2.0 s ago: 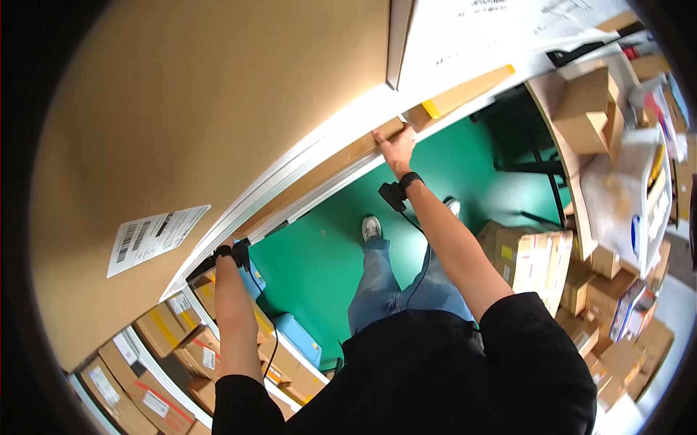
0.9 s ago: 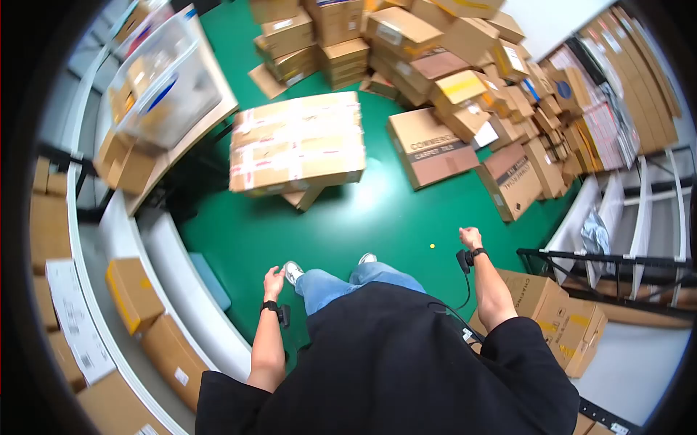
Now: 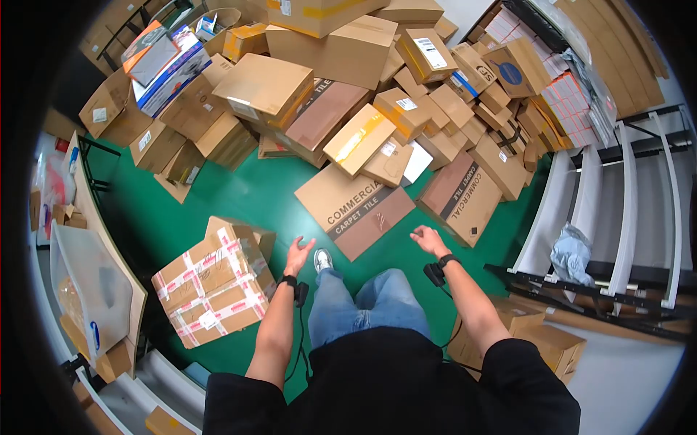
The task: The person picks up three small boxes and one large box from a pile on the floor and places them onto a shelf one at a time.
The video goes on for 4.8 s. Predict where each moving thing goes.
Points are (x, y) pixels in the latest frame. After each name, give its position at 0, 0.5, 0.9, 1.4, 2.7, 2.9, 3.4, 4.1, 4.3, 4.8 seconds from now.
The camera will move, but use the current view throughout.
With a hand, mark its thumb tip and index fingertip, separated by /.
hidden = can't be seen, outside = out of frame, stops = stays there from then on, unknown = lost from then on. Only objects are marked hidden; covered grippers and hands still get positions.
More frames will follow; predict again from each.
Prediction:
oblong yellow-taped box with label: (359, 138) (358, 140) (366, 179) (326, 375) outside outside outside stops
left hand: (314, 241)/(300, 237) (358, 154)/(346, 160) (369, 212)/(346, 218) (359, 407)/(350, 411) outside outside outside (273, 424)/(263, 416) (288, 405)/(277, 396) (318, 310)/(308, 301)
right hand: (410, 235)/(416, 230) (383, 128)/(385, 120) (389, 166)/(381, 154) (336, 366)/(312, 355) outside outside outside (352, 368)/(359, 366) (407, 351)/(412, 351) (461, 317)/(462, 322)

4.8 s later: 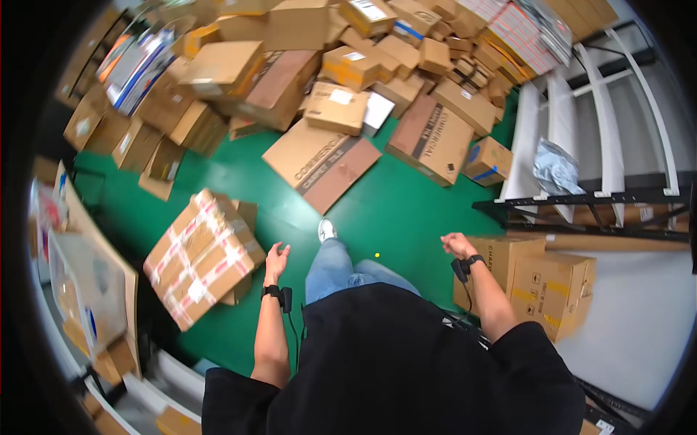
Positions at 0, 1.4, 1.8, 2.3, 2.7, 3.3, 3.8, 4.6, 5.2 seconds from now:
SUPOR box with blue tape: (337, 108) (337, 108) (340, 107) (362, 134) (345, 224) (325, 430) outside outside outside
left hand: (289, 247)/(280, 242) (352, 130)/(330, 130) (320, 97)/(306, 108) (337, 156)/(339, 161) (386, 284)/(372, 281) (371, 430)/(366, 423) outside outside outside
right hand: (439, 235)/(441, 241) (419, 114)/(419, 122) (366, 88)/(362, 99) (389, 117)/(381, 120) (346, 167)/(319, 168) (277, 420)/(265, 419) outside outside outside

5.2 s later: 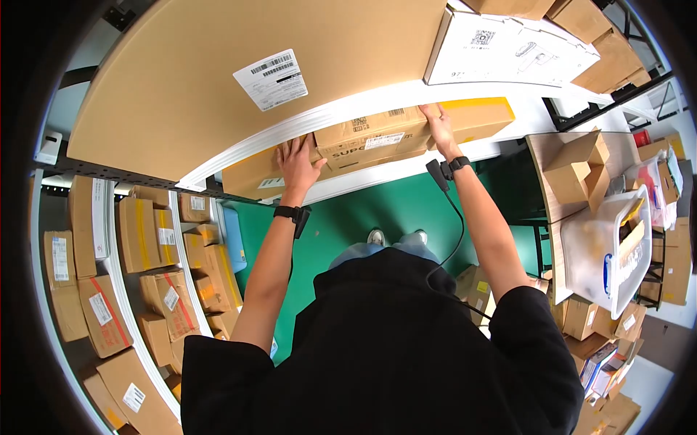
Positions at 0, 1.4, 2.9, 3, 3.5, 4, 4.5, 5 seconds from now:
left hand: (323, 160)/(308, 133) (412, 380)/(421, 369) outside/(442, 428) outside/(444, 425) outside outside outside outside
right hand: (421, 103)/(428, 101) (394, 425)/(387, 425) outside outside outside outside outside outside

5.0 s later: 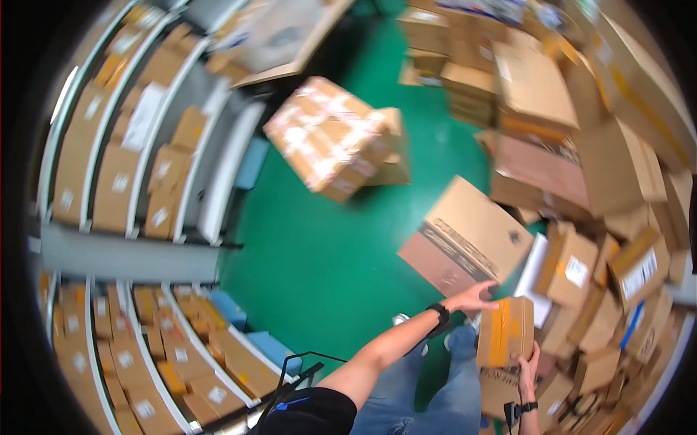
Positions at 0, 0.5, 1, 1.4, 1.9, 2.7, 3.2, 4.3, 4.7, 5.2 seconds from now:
small yellow-taped box: (505, 332) (261, 310) (206, 269) (175, 233) (148, 219) (148, 211) stops
left hand: (495, 308)/(495, 282) (239, 338)/(246, 323) (194, 293)/(204, 293) (166, 252)/(175, 256) (142, 232)/(149, 235) (141, 218)/(144, 224) (168, 238)/(172, 238) (136, 219)/(145, 222) (135, 219)/(143, 221) (187, 237)/(191, 238)
right hand: (516, 357)/(532, 340) (256, 299)/(271, 269) (197, 259)/(213, 244) (166, 219)/(178, 210) (144, 214)/(149, 202) (146, 205)/(149, 194) (163, 205)/(170, 203) (199, 187)/(207, 184) (202, 183)/(209, 180) (205, 193)/(212, 190)

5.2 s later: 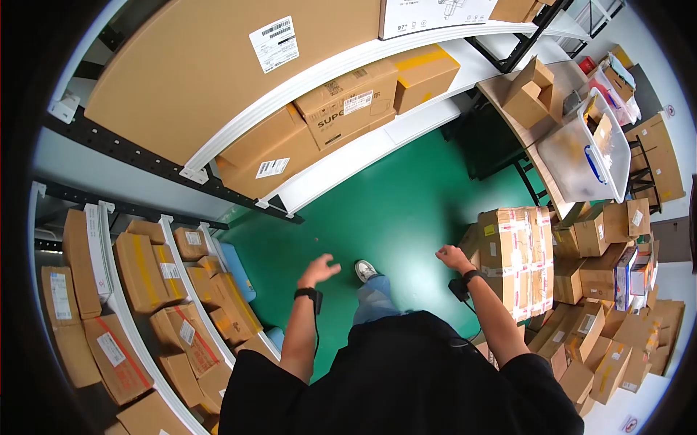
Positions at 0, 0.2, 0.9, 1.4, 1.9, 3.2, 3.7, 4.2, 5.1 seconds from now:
squarish yellow-taped box with label: hidden hidden (529, 398) (529, 398) (529, 398) (518, 404) (509, 376) (498, 329) (473, 85)
left hand: (337, 264)/(328, 257) (345, 299)/(339, 298) (433, 348)/(429, 334) (477, 358)/(470, 350) (530, 399)/(530, 391) (525, 404)/(523, 397) (502, 399)/(498, 383) (491, 369)/(478, 349) (483, 107)/(459, 80)
right hand: (435, 254)/(439, 253) (446, 276)/(449, 274) (491, 370)/(489, 367) (485, 424)/(482, 424) outside (512, 418)/(515, 414) (515, 395)/(529, 379) (536, 334)/(528, 318) (511, 79)/(505, 78)

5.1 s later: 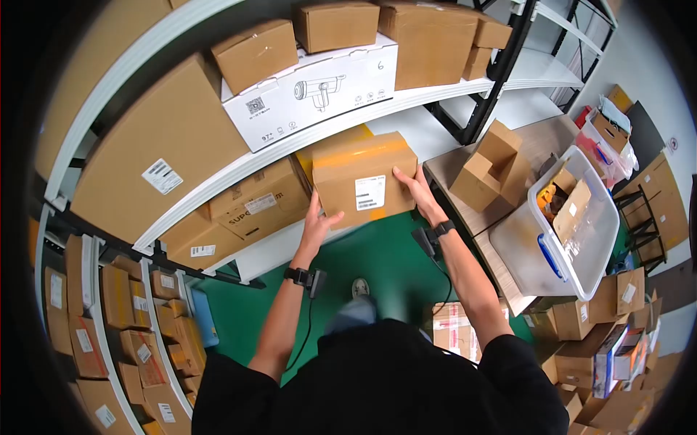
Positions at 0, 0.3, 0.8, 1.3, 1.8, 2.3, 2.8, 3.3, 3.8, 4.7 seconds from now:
squarish yellow-taped box with label: (365, 179) (359, 161) (398, 160) (421, 139) (398, 148) (400, 146) (403, 141) stops
left hand: (343, 215)/(324, 184) (340, 195)/(317, 167) (380, 193)/(364, 162) (408, 143)/(393, 119) (377, 156)/(379, 131) (372, 159)/(378, 138) (329, 242)/(328, 223) (350, 294)/(350, 291) (412, 430)/(413, 421) outside
right hand: (396, 170)/(405, 164) (386, 145)/(395, 136) (433, 141)/(433, 137) (448, 111)/(453, 117) (418, 122)/(424, 125) (421, 133)/(436, 133) (404, 221)/(408, 217) (407, 353)/(410, 352) outside outside

